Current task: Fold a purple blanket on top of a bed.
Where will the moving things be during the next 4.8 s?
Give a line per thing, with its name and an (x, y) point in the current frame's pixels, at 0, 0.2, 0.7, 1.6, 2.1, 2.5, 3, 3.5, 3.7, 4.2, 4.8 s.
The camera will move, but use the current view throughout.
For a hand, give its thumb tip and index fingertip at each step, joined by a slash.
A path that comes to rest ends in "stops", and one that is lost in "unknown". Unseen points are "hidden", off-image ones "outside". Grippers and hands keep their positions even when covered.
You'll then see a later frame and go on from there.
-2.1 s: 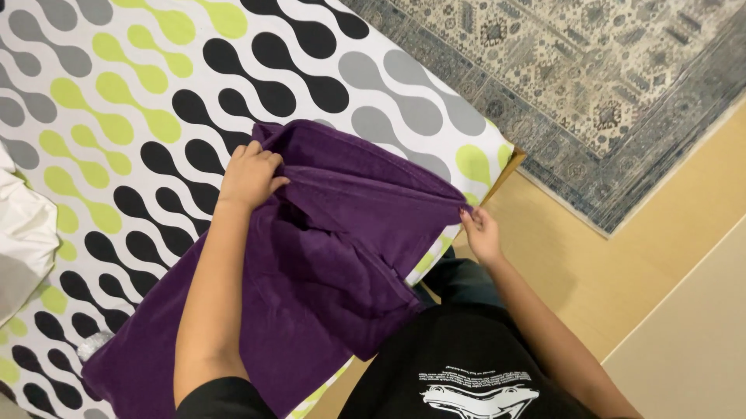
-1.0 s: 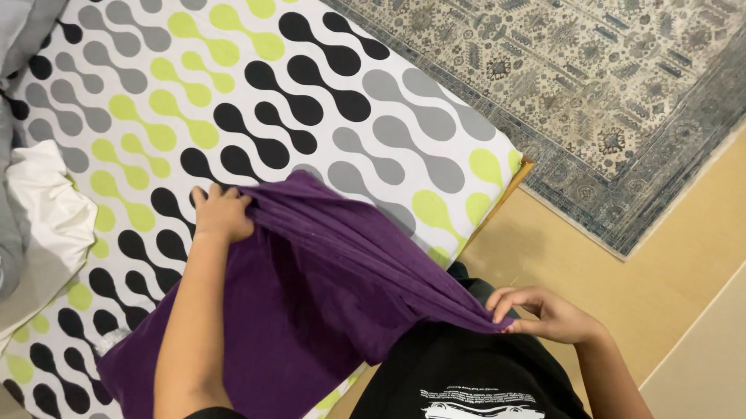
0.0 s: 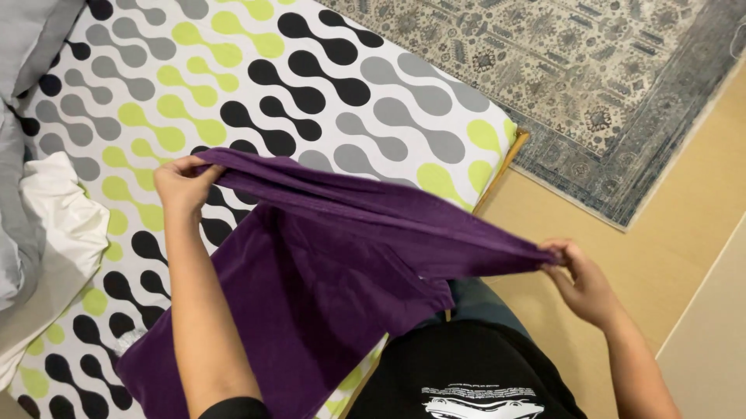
purple fleece blanket: (309, 279) (314, 263) (312, 263) (337, 229) (335, 223) (337, 222) (339, 219) (330, 207) (319, 226) (322, 228) (321, 182)
left hand: (221, 166)/(214, 160) (194, 132)/(169, 123) (226, 156)/(239, 147) (269, 75)/(272, 75) (319, 132)/(290, 90) (330, 126)/(336, 110) (305, 91)/(306, 90) (334, 118)/(342, 92) (329, 181)/(328, 164) (300, 197)/(280, 195) (214, 30)/(219, 37)
right hand: (541, 271)/(535, 254) (550, 243)/(546, 219) (542, 258)/(538, 249) (497, 196)/(496, 190) (485, 201)/(490, 190) (459, 201)/(470, 194) (491, 212)/(498, 210) (499, 208)/(506, 204) (461, 229)/(467, 233) (433, 267)/(433, 261) (495, 201)/(496, 192)

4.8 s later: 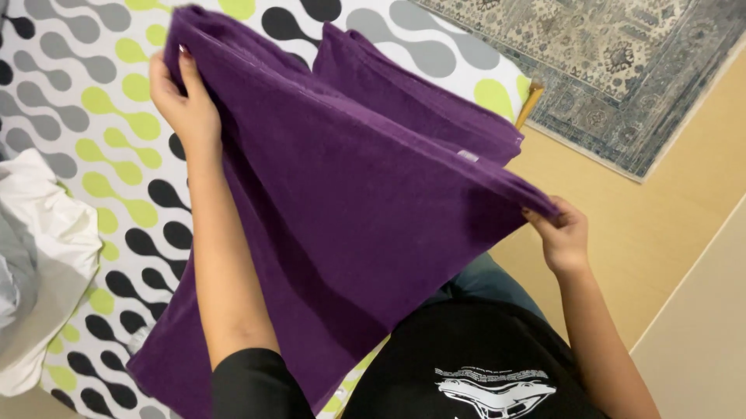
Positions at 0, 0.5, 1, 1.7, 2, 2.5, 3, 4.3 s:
purple fleece blanket: (332, 215) (358, 200) (366, 208) (375, 229) (361, 259) (363, 250) (345, 287) (325, 294)
left hand: (183, 51)/(190, 56) (339, 84)/(307, 63) (314, 322)/(286, 332) outside/(310, 414) outside outside outside outside
right hand: (528, 212)/(529, 202) (516, 163)/(541, 157) (499, 203)/(500, 213) (475, 206)/(482, 196) (488, 218)/(492, 202) (450, 296)/(469, 307) (274, 344)/(281, 340) (260, 383)/(245, 373)

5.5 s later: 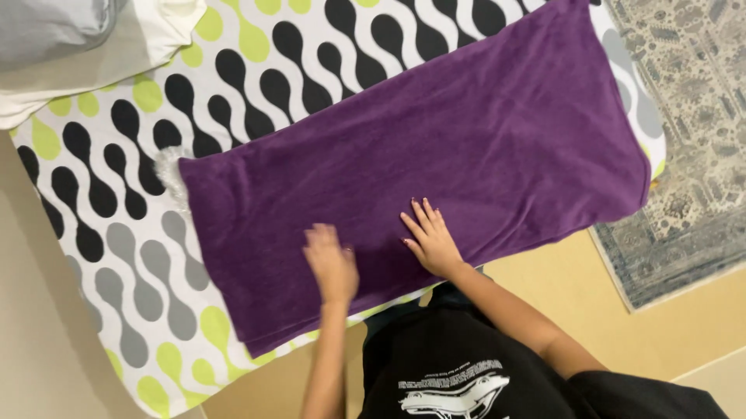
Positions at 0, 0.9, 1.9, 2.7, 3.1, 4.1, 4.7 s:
purple fleece blanket: (425, 175) (425, 175) (425, 175) (425, 175) (452, 155) (475, 162) (431, 158)
left hand: (348, 248)/(328, 226) (385, 239)/(366, 213) (358, 159)/(338, 151) (359, 156)/(343, 151) (357, 158)/(340, 151) (366, 163)/(347, 155) (313, 198)/(300, 174)
right hand: (406, 240)/(404, 213) (454, 213)/(459, 180) (420, 230)/(398, 214) (393, 165)/(381, 147) (596, 19)/(618, 12) (627, 71)/(625, 73) (442, 228)/(438, 201)

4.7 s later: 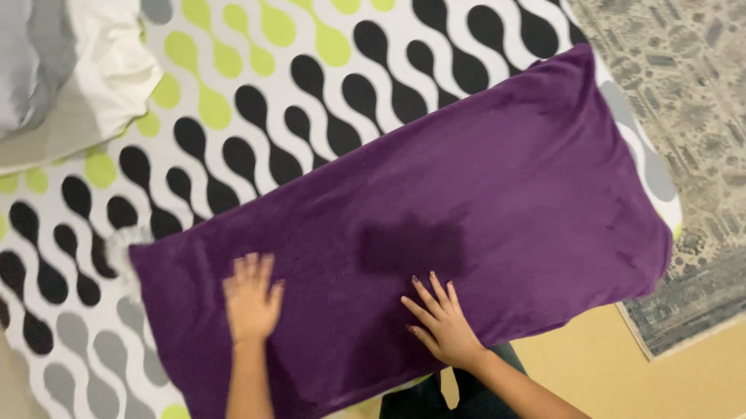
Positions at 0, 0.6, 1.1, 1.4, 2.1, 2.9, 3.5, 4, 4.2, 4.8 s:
purple fleece blanket: (402, 239) (388, 257) (379, 264) (396, 252) (409, 259) (377, 269) (395, 279) (402, 272) (396, 287) (384, 302)
left hand: (274, 284)/(258, 257) outside outside outside/(232, 417) (227, 406)/(223, 408) (242, 415)/(247, 406) (250, 416)/(233, 403) (238, 360)/(229, 354) (238, 365)/(232, 360) (231, 373)/(232, 357)
right hand: (417, 324)/(411, 293) (279, 377)/(275, 341) (398, 320)/(397, 283) (425, 329)/(434, 289) (655, 393)/(666, 387) outside/(234, 407) (373, 338)/(393, 313) outside outside/(276, 398) (333, 375)/(340, 345)

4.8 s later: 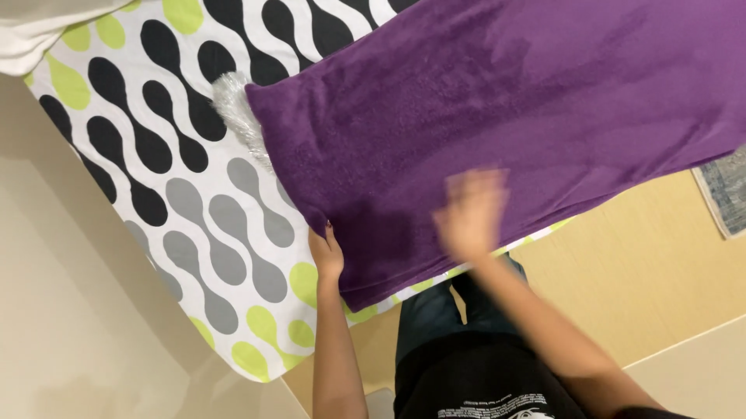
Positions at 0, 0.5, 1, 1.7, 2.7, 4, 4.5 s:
purple fleece blanket: (495, 134) (520, 120) (533, 88) (494, 115) (488, 120) (559, 91) (540, 71)
left hand: (326, 224)/(321, 213) (325, 230)/(319, 221) (320, 175)/(286, 178) (302, 182)/(294, 183) (299, 194)/(295, 182) (457, 222)/(424, 167) (439, 213)/(404, 167)
right hand: (438, 215)/(453, 176) (531, 108)/(549, 71) (410, 216)/(401, 183) (495, 89)/(511, 55) (442, 273)/(426, 245) (425, 290)/(490, 236) (447, 242)/(458, 220)

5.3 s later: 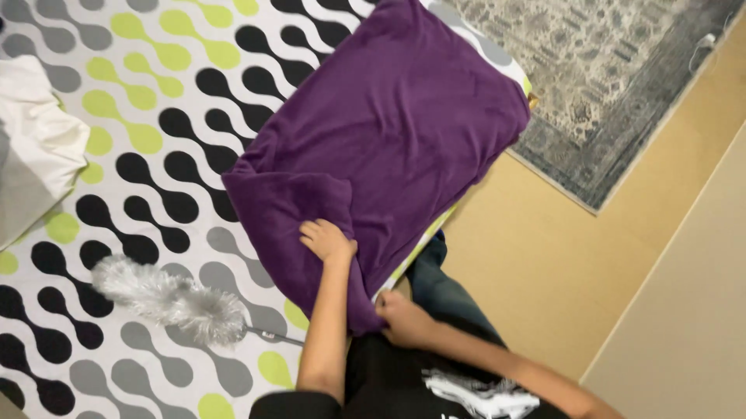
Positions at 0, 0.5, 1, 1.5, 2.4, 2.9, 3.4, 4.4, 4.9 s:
purple fleece blanket: (373, 157) (383, 160) (388, 93) (371, 125) (353, 197) (350, 199) (347, 202) (308, 231) (307, 236)
left hand: (352, 241)/(315, 223) (315, 177)/(301, 176) (366, 18)/outside (364, 217)/(317, 221) (287, 266)/(294, 266) (265, 237)/(268, 252) (260, 242)/(265, 256) (282, 340)/(272, 329) (222, 302)/(224, 313)
right hand: (386, 334)/(378, 321) (401, 275)/(391, 251) (512, 77)/(530, 55) (435, 176)/(463, 161) (402, 256)/(396, 268) (420, 140)/(436, 128) (416, 171)/(420, 179) (414, 190)/(410, 184) (370, 175)/(385, 145)

